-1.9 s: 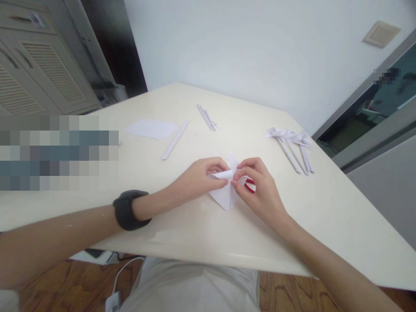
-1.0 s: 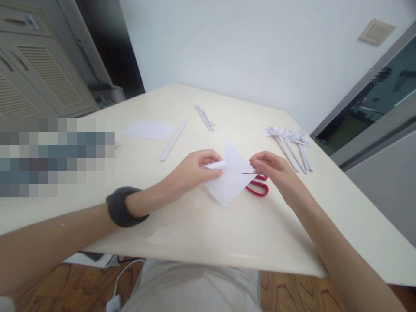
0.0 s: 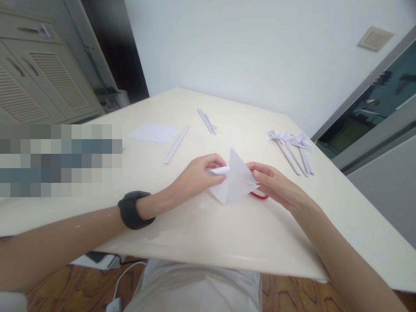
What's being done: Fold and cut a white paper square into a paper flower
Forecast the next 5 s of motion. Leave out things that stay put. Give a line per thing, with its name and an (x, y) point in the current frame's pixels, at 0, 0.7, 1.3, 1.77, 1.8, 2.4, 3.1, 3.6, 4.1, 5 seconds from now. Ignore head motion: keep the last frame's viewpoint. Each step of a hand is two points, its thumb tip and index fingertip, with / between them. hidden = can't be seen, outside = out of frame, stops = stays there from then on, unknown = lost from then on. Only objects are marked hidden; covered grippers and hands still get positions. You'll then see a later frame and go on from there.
white paper pinwheel flower: (231, 178) (227, 170) (227, 171) (227, 175) (227, 175) (227, 172) (228, 173) (230, 180) (234, 185) (233, 180)
left hand: (224, 176)/(227, 171) (223, 170)/(223, 165) (222, 170)/(224, 165) (222, 174)/(225, 169) (222, 174)/(225, 169) (220, 173)/(223, 168) (222, 173)/(224, 169) (224, 179)/(230, 174) (228, 184)/(234, 180) (226, 178)/(229, 174)
right hand: (251, 171)/(240, 174) (253, 170)/(251, 171) (249, 178)/(247, 178) (246, 182)/(239, 183) (245, 182)/(238, 183) (248, 176)/(245, 163) (254, 168)/(246, 165) (241, 182)/(239, 166) (239, 181)/(241, 170) (253, 177)/(252, 178)

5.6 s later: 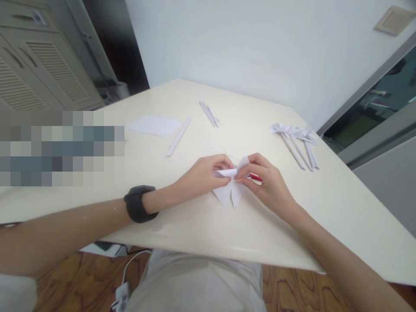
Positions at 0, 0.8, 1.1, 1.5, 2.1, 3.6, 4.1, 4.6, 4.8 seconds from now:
white paper pinwheel flower: (233, 180) (232, 178) (232, 177) (233, 178) (234, 178) (238, 173) (239, 175) (238, 178) (236, 179)
left hand: (229, 179)/(235, 174) (227, 177)/(233, 173) (227, 176)/(232, 172) (228, 178)/(234, 173) (231, 179)/(237, 173) (238, 172)/(235, 165) (236, 176)/(237, 168) (235, 182)/(240, 171) (232, 182)/(239, 173)
right hand: (240, 181)/(238, 181) (242, 181)/(236, 182) (243, 178)/(240, 179) (241, 179)/(239, 179) (241, 178)/(240, 178) (244, 173)/(245, 170) (244, 175)/(241, 177) (242, 177)/(238, 176) (241, 180)/(237, 177)

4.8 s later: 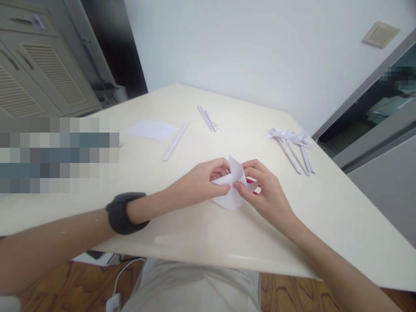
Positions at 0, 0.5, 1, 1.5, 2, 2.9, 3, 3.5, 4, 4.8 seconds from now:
white paper pinwheel flower: (233, 185) (234, 185) (235, 185) (230, 171) (233, 176) stops
left hand: (229, 188)/(235, 178) (231, 187)/(234, 176) (234, 183)/(235, 171) (224, 165)/(227, 152) (232, 179)/(236, 168) (236, 182)/(239, 168) (237, 181)/(239, 168) (237, 181)/(238, 168) (234, 181)/(237, 169) (232, 185)/(238, 172)
right hand: (238, 185)/(234, 183) (239, 185)/(235, 185) (241, 179)/(236, 173) (245, 191)/(244, 190) (240, 187)/(243, 189) (239, 183)/(243, 186) stops

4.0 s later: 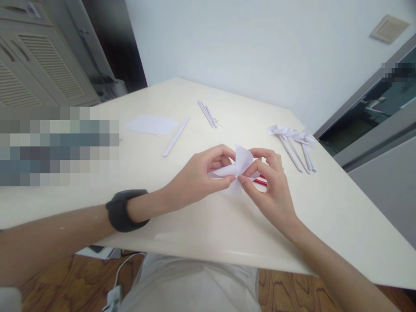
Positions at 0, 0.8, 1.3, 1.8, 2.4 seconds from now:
right hand: (242, 179)/(246, 181) (241, 179)/(244, 183) (241, 177)/(250, 166) (241, 173)/(235, 167) (240, 178)/(235, 177)

